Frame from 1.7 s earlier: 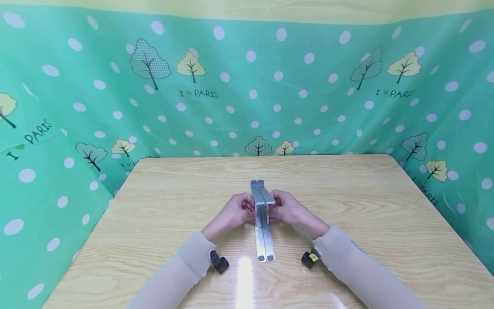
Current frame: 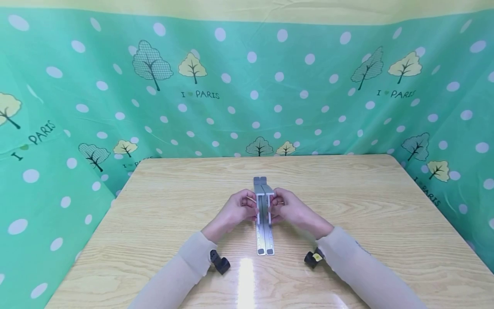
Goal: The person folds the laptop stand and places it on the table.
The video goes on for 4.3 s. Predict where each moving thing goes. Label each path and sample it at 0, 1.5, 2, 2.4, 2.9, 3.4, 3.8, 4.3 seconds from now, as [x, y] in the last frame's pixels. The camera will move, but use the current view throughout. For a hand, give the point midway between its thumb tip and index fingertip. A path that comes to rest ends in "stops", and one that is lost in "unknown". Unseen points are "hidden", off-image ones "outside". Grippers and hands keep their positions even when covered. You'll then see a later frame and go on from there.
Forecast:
silver folding laptop stand: [263, 210] [263, 204] [262, 202] stops

